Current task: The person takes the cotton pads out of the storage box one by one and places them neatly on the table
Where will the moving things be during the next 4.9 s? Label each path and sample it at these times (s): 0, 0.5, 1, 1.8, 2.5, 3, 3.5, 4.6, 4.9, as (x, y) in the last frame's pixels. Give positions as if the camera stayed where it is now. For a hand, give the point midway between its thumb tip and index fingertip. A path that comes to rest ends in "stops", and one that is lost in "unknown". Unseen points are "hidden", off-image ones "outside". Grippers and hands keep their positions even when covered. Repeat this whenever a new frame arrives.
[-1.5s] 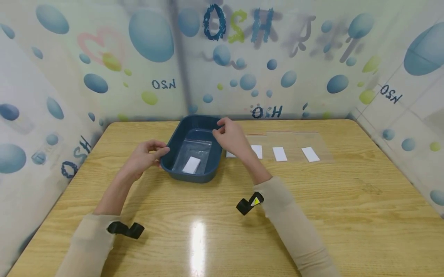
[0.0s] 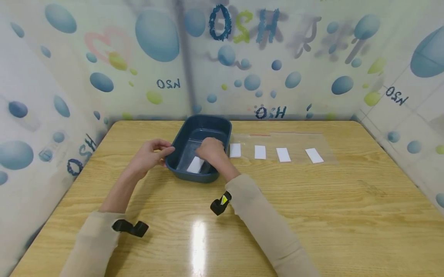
white cotton pad in clear plastic bag: (194, 159) (194, 158) (193, 156) (194, 152) (195, 149) (197, 140) (202, 135) (223, 134) (234, 135)
right hand: (198, 153) (200, 154) (202, 150) (198, 139) (196, 136) (197, 129) (204, 123) (230, 126) (240, 126)

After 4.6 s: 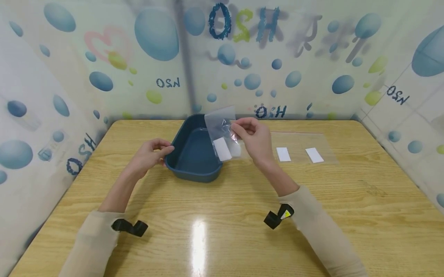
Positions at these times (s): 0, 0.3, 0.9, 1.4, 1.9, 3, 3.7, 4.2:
white cotton pad in clear plastic bag: (223, 134) (234, 135) (247, 142) (248, 154) (251, 164) (258, 179) (256, 185) (256, 185)
right hand: (230, 125) (240, 125) (252, 134) (252, 145) (255, 153) (267, 170) (266, 178) (266, 177)

